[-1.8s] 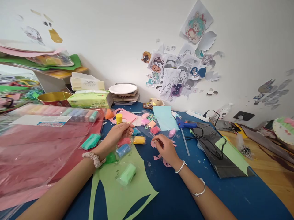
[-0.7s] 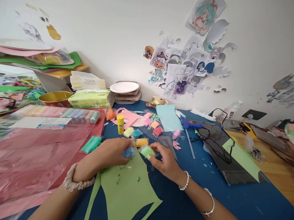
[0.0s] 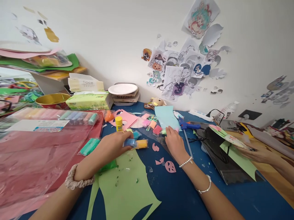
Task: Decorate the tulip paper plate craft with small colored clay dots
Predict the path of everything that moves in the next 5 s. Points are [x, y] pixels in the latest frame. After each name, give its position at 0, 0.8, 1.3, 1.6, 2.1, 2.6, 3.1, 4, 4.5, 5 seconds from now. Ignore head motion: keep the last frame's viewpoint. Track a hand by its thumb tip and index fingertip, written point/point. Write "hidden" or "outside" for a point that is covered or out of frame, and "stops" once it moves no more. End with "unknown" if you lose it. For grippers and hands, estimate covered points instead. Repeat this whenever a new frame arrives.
light green clay packet: [164, 131] hidden hidden [170, 135] stops
blue clay packet: [130, 143] [158, 133] [158, 127] [158, 128] [158, 131] [157, 134] stops
golden yellow clay packet: [142, 144] [142, 144] [142, 144] [141, 143] [146, 140] [158, 129] [161, 127] [164, 130] stops
teal blue clay packet: [136, 134] [136, 134] [139, 138] [139, 137] [136, 133] [135, 129] [152, 128] [153, 125] stops
coral pink clay packet: [127, 147] [127, 147] [127, 147] [127, 147] [127, 147] [127, 147] [127, 148] [127, 148] [133, 143] [160, 124]
bright green clay packet: [109, 166] [109, 166] [109, 166] [109, 166] [109, 166] [109, 166] [109, 166] [112, 161] [111, 149] [140, 138]
left hand: [131, 146]/[132, 140] [137, 145]/[139, 131] [135, 143]/[140, 136] [134, 139]/[138, 135] [133, 136]/[134, 132] [133, 134]/[134, 128] [151, 130]/[151, 125] [106, 165]/[115, 148] [104, 155]/[115, 145] [132, 141]/[139, 137]
right hand: [167, 134]/[163, 128] [160, 134]/[157, 129] [157, 129]/[156, 126] [141, 148]/[143, 137] [148, 142]/[149, 138] [159, 132]/[157, 127] [167, 128]/[163, 126] [129, 155]/[129, 144] [134, 144]/[132, 144] [162, 130]/[157, 126]

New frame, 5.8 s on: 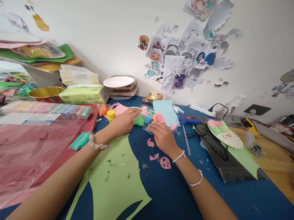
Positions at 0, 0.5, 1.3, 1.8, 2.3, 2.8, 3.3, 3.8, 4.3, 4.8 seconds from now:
light green cut paper sheet: [118, 180] [119, 177] [127, 176] [133, 177] stops
left hand: [132, 119]/[142, 112] [104, 200]/[111, 168] [122, 208]/[131, 169] [120, 180]/[130, 166] [124, 147]/[129, 139] [124, 145]/[132, 140] [127, 145]/[130, 138] stops
right hand: [154, 132]/[147, 129] [137, 153]/[136, 141] [137, 150]/[135, 137] [135, 155]/[134, 156] [137, 153]/[137, 155] [139, 149]/[137, 152] [159, 142]/[155, 143] [167, 160]/[164, 157] [164, 160]/[164, 158] [157, 157]/[160, 160]

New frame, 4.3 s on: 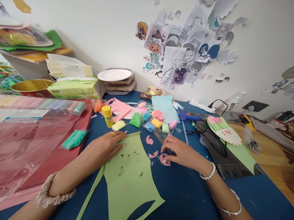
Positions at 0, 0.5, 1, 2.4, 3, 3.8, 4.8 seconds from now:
light green cut paper sheet: [130, 175] [130, 175] [130, 175] [130, 175] [130, 175] [130, 175] [130, 182]
small triangular pink paper scrap: [153, 155] [155, 157] [142, 160] hidden hidden hidden hidden
curved pink paper scrap: [149, 140] [149, 140] [149, 140] [149, 139] [136, 157] [136, 157] hidden
notched pink paper scrap: [171, 138] [171, 138] [171, 138] [171, 138] [170, 140] [170, 137] [134, 161]
right hand: [163, 158]/[163, 155] [156, 155]/[158, 158] [155, 153]/[151, 148] [154, 141]/[152, 143] [167, 142]/[165, 143] [175, 140]/[173, 143] [142, 149]/[137, 133]

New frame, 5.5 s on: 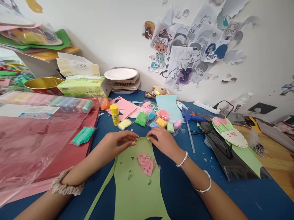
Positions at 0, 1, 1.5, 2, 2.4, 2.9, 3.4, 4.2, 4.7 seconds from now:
light green cut paper sheet: [138, 180] [139, 180] [140, 178] [141, 182] [142, 181] [143, 180] [144, 181] stops
left hand: [136, 142]/[138, 138] [135, 143]/[137, 133] [131, 146]/[135, 138] [132, 144]/[135, 149] [136, 144]/[136, 144] [137, 142]/[139, 136] [139, 140]/[139, 140] [139, 153]/[139, 152] [137, 148]/[140, 151]
right hand: [149, 137]/[147, 139] [151, 137]/[149, 139] [150, 137]/[148, 138] [146, 149]/[147, 147] [149, 144]/[150, 146] [151, 149]/[151, 150] [151, 151]/[155, 153] [151, 148]/[155, 146] [153, 150]/[155, 155]

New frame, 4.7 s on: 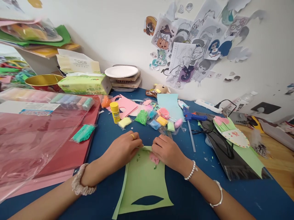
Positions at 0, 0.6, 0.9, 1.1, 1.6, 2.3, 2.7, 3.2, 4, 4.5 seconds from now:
light green cut paper sheet: [145, 180] [144, 181] [145, 184] [146, 184] [149, 169] [151, 175] [150, 178] [150, 180] [147, 141] [153, 145]
left hand: [137, 146]/[141, 150] [139, 152]/[144, 149] [142, 162]/[140, 168] [141, 171]/[142, 175] [136, 160]/[145, 160] [138, 173]/[144, 176] [137, 187]/[143, 189] [137, 178]/[141, 180] [153, 137]/[149, 138] [153, 146]/[154, 140]
right hand: [153, 148]/[155, 153] [154, 152]/[157, 154] [155, 165]/[159, 167] [157, 162]/[157, 159] [161, 159]/[159, 163] [163, 172]/[162, 182] [164, 179]/[159, 181] [162, 178]/[160, 182] [152, 149]/[145, 145] [149, 147]/[151, 147]

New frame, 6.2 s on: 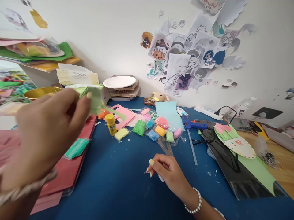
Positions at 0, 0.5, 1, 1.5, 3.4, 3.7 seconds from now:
light green cut paper sheet: [93, 100] [109, 95] [113, 100] [117, 104] [112, 103] [112, 103]
tulip paper plate craft: [236, 142] [236, 142] [236, 142] [236, 142] hidden [248, 140]
left hand: [86, 95]/[73, 112] [108, 98]/[105, 96] unknown
right hand: [151, 159]/[148, 173] [148, 164]/[145, 181] [149, 162]/[145, 180] [148, 163]/[145, 184] unknown

